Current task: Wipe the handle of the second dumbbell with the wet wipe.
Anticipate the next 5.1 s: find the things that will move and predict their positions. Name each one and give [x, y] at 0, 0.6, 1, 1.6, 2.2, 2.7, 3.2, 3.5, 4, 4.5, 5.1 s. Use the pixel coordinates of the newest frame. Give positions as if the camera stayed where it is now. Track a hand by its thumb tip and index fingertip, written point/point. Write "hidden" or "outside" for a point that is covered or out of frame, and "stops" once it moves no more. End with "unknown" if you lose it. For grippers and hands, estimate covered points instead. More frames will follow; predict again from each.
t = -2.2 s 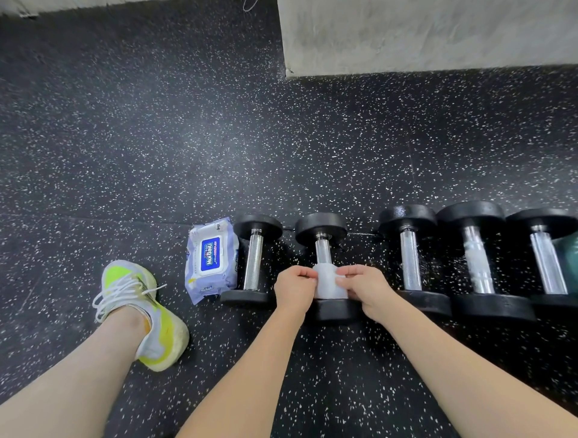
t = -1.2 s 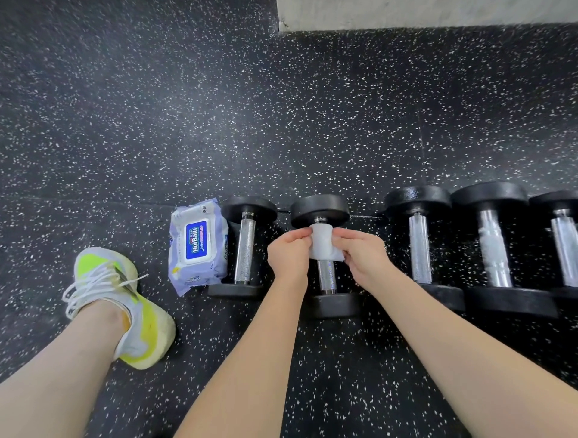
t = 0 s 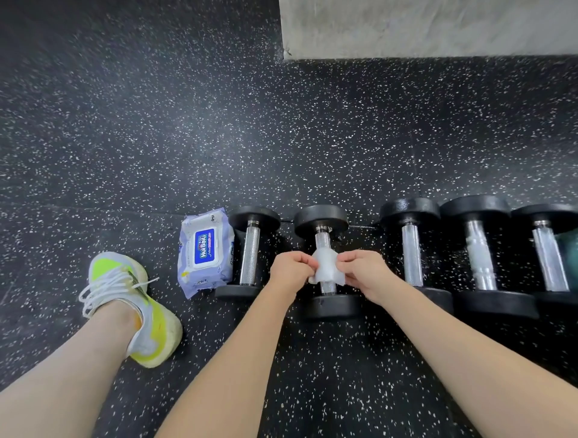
white wet wipe: [326, 266] [326, 275] [331, 264] [326, 278] [322, 252] [323, 247] [328, 275] [330, 278] [346, 265] [342, 245] [343, 242]
black dumbbell with chrome handle: [325, 262] [325, 262] [325, 262] [325, 262] [325, 262] [325, 262] [325, 262] [325, 262] [346, 260] [345, 263] [344, 264]
left hand: [308, 279]/[318, 270] [307, 274]/[310, 271] [321, 264]/[319, 262] [316, 285]/[311, 289] [308, 253]/[311, 253] [312, 251]/[316, 250] [310, 291]/[315, 290] [311, 292]/[314, 294] [331, 284]/[336, 280] [329, 260]/[334, 251] [343, 253]/[356, 263]
right hand: [338, 269]/[336, 262] [343, 276]/[341, 272] [341, 259]/[348, 254] [336, 286]/[336, 273] [332, 259]/[330, 243] [332, 254]/[331, 243] [338, 284]/[334, 270] [338, 294]/[346, 272] [348, 262]/[365, 267] [343, 239]/[354, 245] [345, 240]/[342, 247]

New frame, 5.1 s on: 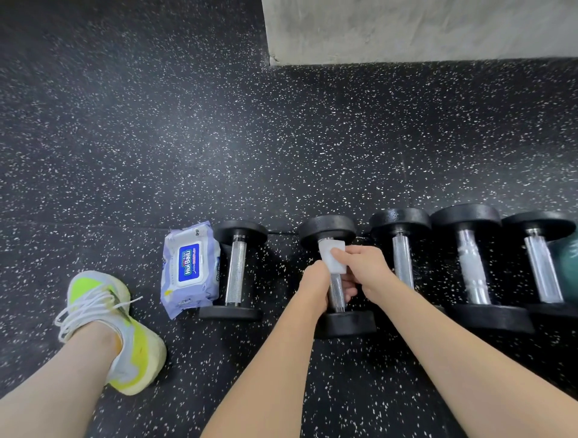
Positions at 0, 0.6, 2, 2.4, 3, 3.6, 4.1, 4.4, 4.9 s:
white wet wipe: [332, 256] [331, 261] [329, 296] [332, 288] [330, 270] [334, 261] [333, 262] [332, 271] [328, 298]
left hand: [332, 266]/[346, 276] [324, 258]/[322, 272] [309, 309]/[312, 307] [310, 297]/[317, 294] [312, 273]/[322, 269] [313, 274]/[320, 261] [322, 259]/[325, 254] [321, 272]/[323, 265] [310, 309]/[316, 301]
right hand: [334, 253]/[331, 260] [336, 263]/[326, 261] [344, 309]/[345, 306] [343, 301]/[346, 294] [339, 286]/[342, 277] [341, 262]/[339, 256] [339, 260]/[341, 260] [339, 275]/[342, 269] [347, 315]/[336, 314]

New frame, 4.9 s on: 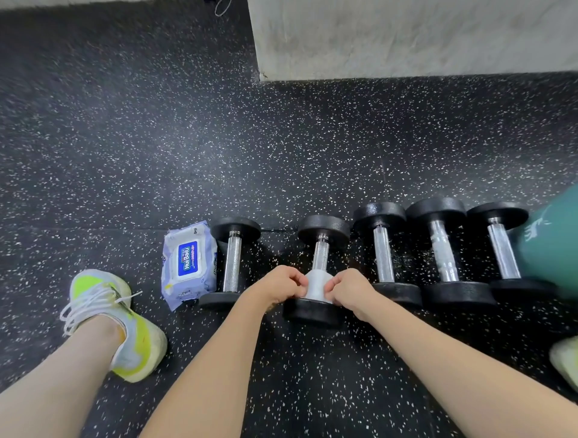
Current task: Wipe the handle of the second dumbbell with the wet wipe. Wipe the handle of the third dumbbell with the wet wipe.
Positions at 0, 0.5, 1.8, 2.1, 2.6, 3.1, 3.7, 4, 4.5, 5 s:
white wet wipe: [317, 284] [319, 271] [317, 283] [316, 279] [332, 245] [354, 261] [392, 252] [412, 244] [416, 241] [404, 239]
left hand: [301, 296]/[306, 288] [298, 271]/[309, 264] [300, 295]/[302, 279] [296, 285]/[299, 265] [313, 242]/[319, 238] [335, 254]/[340, 251] [383, 250]/[362, 216] [399, 241]/[397, 232] [409, 247]/[410, 244] [398, 228]/[413, 237]
right hand: [335, 299]/[325, 298] [332, 277]/[326, 272] [333, 292]/[325, 288] [334, 287]/[336, 272] [346, 255]/[345, 247] [380, 268]/[370, 260] [401, 261]/[420, 243] [423, 250]/[418, 241] [431, 244]/[432, 240] [412, 254]/[405, 245]

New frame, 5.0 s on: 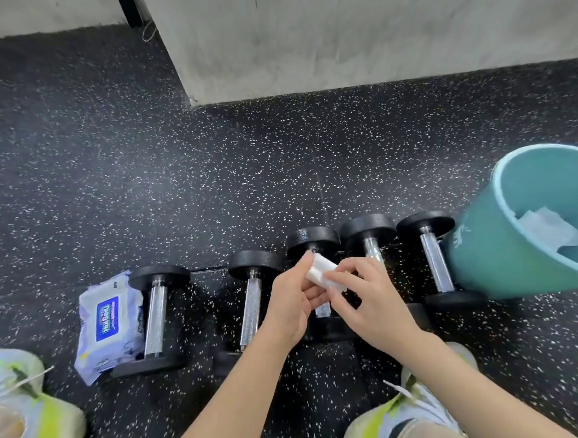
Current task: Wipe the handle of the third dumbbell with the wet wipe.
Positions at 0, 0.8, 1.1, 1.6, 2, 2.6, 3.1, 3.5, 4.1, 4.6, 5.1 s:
white wet wipe: [323, 272] [317, 272] [314, 271] [313, 272] [316, 263] [313, 257] [318, 271] [316, 268] [318, 267] [322, 295] [321, 300]
black dumbbell with chrome handle: [251, 312] [251, 312] [251, 312] [220, 312] stops
left hand: [316, 261]/[333, 269] [313, 270]/[316, 271] [288, 269]/[285, 293] [257, 264]/[248, 251] [307, 266]/[303, 260] [309, 257]/[312, 254] [315, 272]/[314, 267] [312, 268]/[312, 264] [316, 269]/[313, 264] [320, 298]/[316, 294] [314, 306]/[313, 300]
right hand: [332, 288]/[326, 278] [329, 269]/[325, 265] [329, 268]/[322, 263] [327, 268]/[321, 263] [327, 264]/[321, 252] [318, 256]/[317, 253] [321, 273]/[321, 270] [324, 267]/[320, 263] [321, 270]/[322, 266] [338, 300]/[333, 297] [334, 305]/[333, 303]

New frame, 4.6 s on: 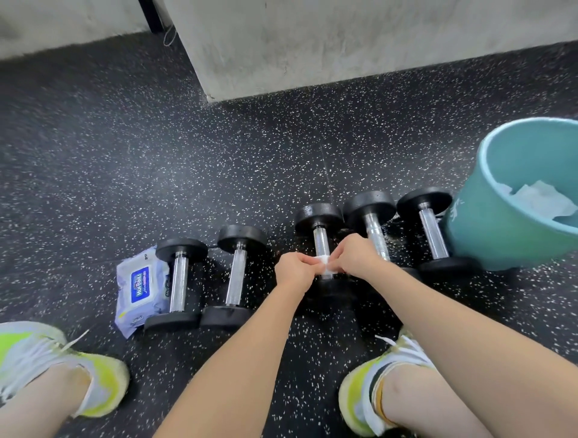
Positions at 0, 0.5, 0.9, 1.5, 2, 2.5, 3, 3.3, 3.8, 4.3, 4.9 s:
white wet wipe: [325, 264] [324, 269] [323, 254] [321, 231] [322, 247] [324, 272] [323, 258] [320, 243] [320, 232] [322, 254] [324, 268]
left hand: [323, 266]/[319, 263] [318, 273]/[317, 269] [318, 253]/[318, 250] [317, 228]/[317, 227] [319, 249]/[317, 249] [327, 279]/[321, 275] [321, 262]/[318, 258] [316, 246]/[316, 242] [315, 230]/[314, 231] [320, 257]/[316, 257] [323, 274]/[313, 270]
right hand: [339, 268]/[335, 266] [336, 272]/[336, 272] [327, 254]/[326, 253] [326, 229]/[327, 225] [329, 252]/[329, 248] [334, 277]/[333, 276] [329, 261]/[329, 259] [327, 242]/[325, 241] [330, 240]/[321, 226] [327, 254]/[327, 251] [334, 270]/[331, 268]

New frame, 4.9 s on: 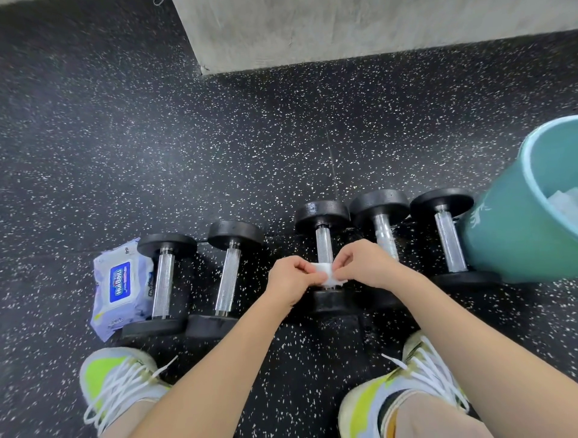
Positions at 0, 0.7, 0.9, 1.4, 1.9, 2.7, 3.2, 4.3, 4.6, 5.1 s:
white wet wipe: [327, 275] [323, 232] [322, 232] [326, 264] [321, 280] [296, 270] [295, 238] [301, 280] [301, 277] [301, 247]
black dumbbell with chrome handle: [325, 256] [325, 256] [325, 256] [325, 256] [325, 256] [296, 259] stops
left hand: [326, 281]/[315, 276] [318, 231]/[311, 233] [318, 229]/[312, 233] [325, 265]/[313, 265] [327, 283]/[314, 284] [297, 270]/[292, 272] [293, 237]/[289, 242] [297, 276]/[289, 282] [299, 279]/[291, 281] [298, 243]/[293, 246]
right hand: [338, 278]/[336, 275] [331, 230]/[329, 227] [331, 229]/[328, 226] [336, 265]/[334, 264] [339, 282]/[334, 283] [304, 271]/[303, 270] [302, 238]/[306, 234] [308, 289]/[313, 279] [307, 283]/[312, 274] [306, 248]/[313, 244]

